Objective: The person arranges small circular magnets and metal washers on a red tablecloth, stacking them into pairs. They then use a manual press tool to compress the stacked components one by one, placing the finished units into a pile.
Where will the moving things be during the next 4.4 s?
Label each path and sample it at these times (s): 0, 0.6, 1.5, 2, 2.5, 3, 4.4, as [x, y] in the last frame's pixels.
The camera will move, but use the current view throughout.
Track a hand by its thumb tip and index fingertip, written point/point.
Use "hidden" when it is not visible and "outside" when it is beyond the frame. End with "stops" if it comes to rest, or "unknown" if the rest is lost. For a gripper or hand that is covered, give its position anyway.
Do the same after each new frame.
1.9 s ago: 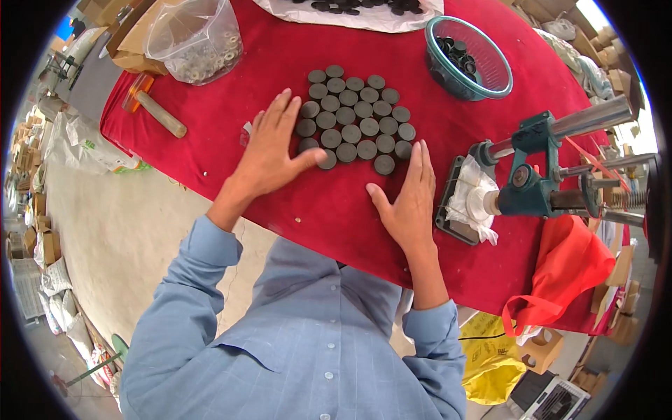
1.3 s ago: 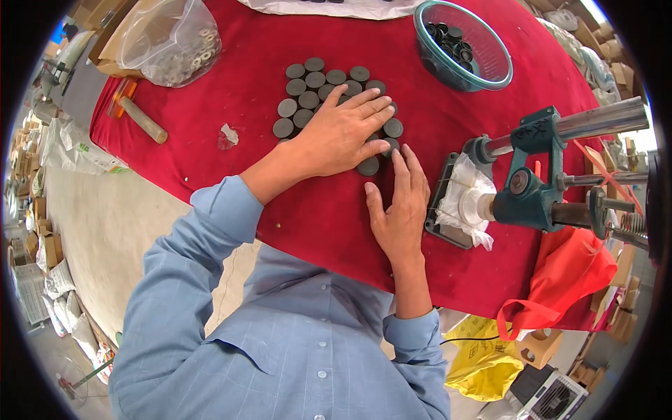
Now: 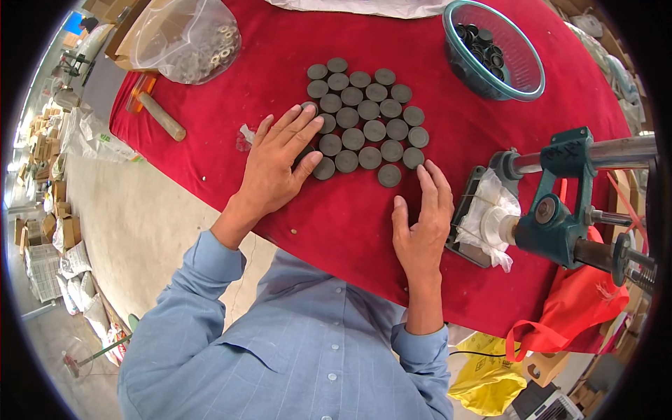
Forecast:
dark round disc: [390, 175] [390, 175] [390, 175] [390, 175] [390, 175] [390, 175] [393, 219]
dark round disc: [323, 168] [323, 168] [323, 168] [323, 168] [312, 183] stops
dark round disc: [384, 77] [384, 77] [437, 124] stops
left hand: [315, 153]/[321, 119] [324, 93]/[317, 53] [397, 108]/[418, 83] [302, 170]/[291, 113] [323, 189]/[308, 131] [306, 185]/[301, 148] [384, 209]/[395, 180]
right hand: [401, 200]/[422, 166] [402, 196]/[422, 165] [419, 199]/[440, 164] [393, 202]/[433, 164] [400, 194]/[430, 165] [408, 193]/[431, 165] [423, 218]/[445, 188]

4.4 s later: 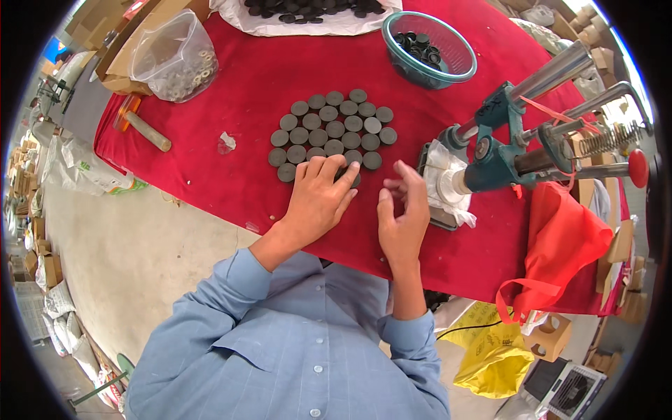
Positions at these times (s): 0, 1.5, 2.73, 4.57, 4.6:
press lever with red knob: [598, 170] [579, 190] [574, 220] [526, 246] [530, 245]
dark round disc: [353, 180] [440, 182] hidden hidden hidden
left hand: [350, 195]/[356, 166] [454, 199]/[451, 155] [446, 191]/[450, 152] [365, 174]/[374, 146] [369, 176]/[378, 143]
right hand: [385, 195]/[399, 164] [636, 202]/[638, 176] [614, 261]/[614, 239] [500, 320]/[521, 316] [509, 318]/[529, 315]

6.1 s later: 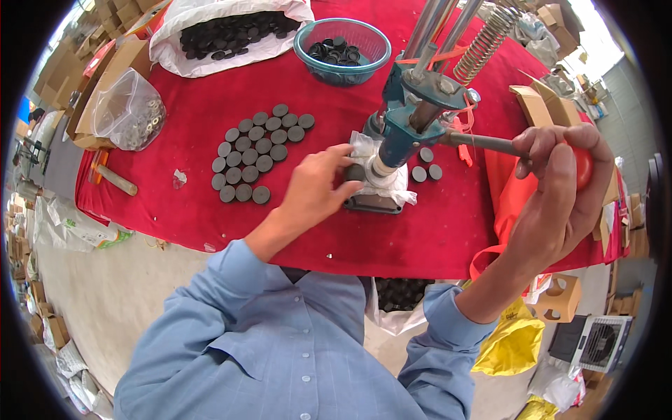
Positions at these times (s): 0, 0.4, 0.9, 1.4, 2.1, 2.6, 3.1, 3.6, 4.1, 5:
press lever with red knob: [509, 146] [478, 188] [474, 196] [509, 152] [466, 201] [476, 198] [503, 142] [512, 115] [460, 207] [489, 191]
dark round disc: [280, 109] [280, 109] [280, 109] [280, 109] [280, 109] [287, 90] stops
left hand: [355, 186]/[350, 147] [378, 182]/[370, 145] [267, 216]/[272, 191] [386, 182]/[378, 137] [264, 181]/[229, 149] [328, 179]/[300, 142] [335, 174]/[339, 156] [374, 183]/[370, 145] [336, 154]/[344, 136] [368, 179]/[354, 147]
right hand: [567, 158]/[569, 131] [495, 265]/[512, 260] [478, 292]/[503, 267] [562, 162]/[571, 147] [454, 297]/[478, 283] [479, 283]/[502, 265] [566, 128]/[565, 103] [558, 71]/[547, 58] [446, 306]/[469, 289] [511, 261]/[531, 237]

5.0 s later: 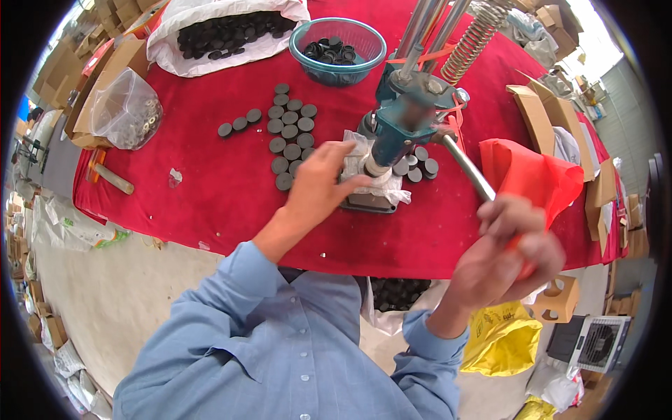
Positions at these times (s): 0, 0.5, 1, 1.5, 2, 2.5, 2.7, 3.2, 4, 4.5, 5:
press lever with red knob: [480, 187] [463, 202] [478, 195] [465, 203] [454, 207] [490, 171] [497, 156] [499, 127] [489, 171] [493, 147] [456, 202]
left hand: [361, 178]/[347, 146] [292, 202]/[290, 180] [346, 190]/[337, 156] [349, 181]/[343, 150] [321, 192]/[326, 169] [365, 180]/[358, 141] [364, 182]/[360, 144] [376, 176]/[373, 140] [301, 199]/[299, 177] [374, 179]/[371, 141] [320, 213]/[323, 189]
right hand: [503, 257]/[523, 234] [454, 297]/[478, 274] [490, 258]/[515, 239] [454, 285]/[482, 272] [440, 293]/[466, 282] [527, 209]/[545, 187] [547, 166]/[559, 144] [554, 98]/[558, 85] [520, 209]/[550, 186] [549, 153]/[566, 135] [437, 304]/[470, 279]

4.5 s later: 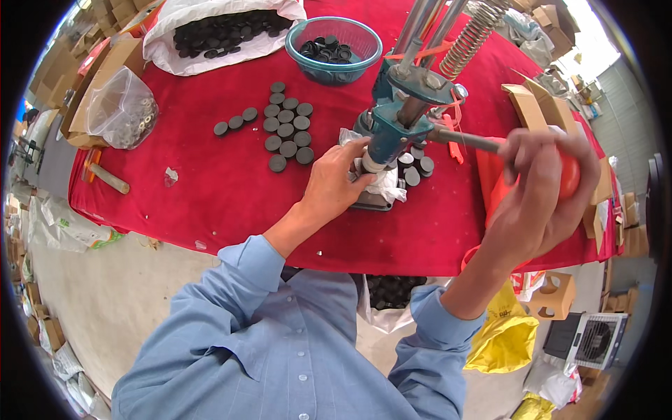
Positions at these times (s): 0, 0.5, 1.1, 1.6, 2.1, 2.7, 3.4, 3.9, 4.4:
press lever with red knob: [491, 145] [454, 200] [476, 189] [473, 189] [473, 189] [489, 168] [486, 167] [496, 137] [495, 136]
left hand: [372, 177]/[368, 140] [317, 211]/[320, 188] [358, 177]/[349, 142] [363, 178]/[353, 144] [291, 176]/[283, 159] [375, 177]/[364, 143] [347, 181]/[340, 146] [358, 180]/[361, 141] [372, 179]/[368, 137]
right hand: [547, 151]/[563, 133] [435, 301]/[468, 276] [489, 258]/[512, 234] [487, 266]/[511, 243] [487, 262]/[516, 238] [527, 210]/[547, 189] [526, 208]/[548, 182] [559, 136]/[561, 107] [562, 145]/[565, 110]

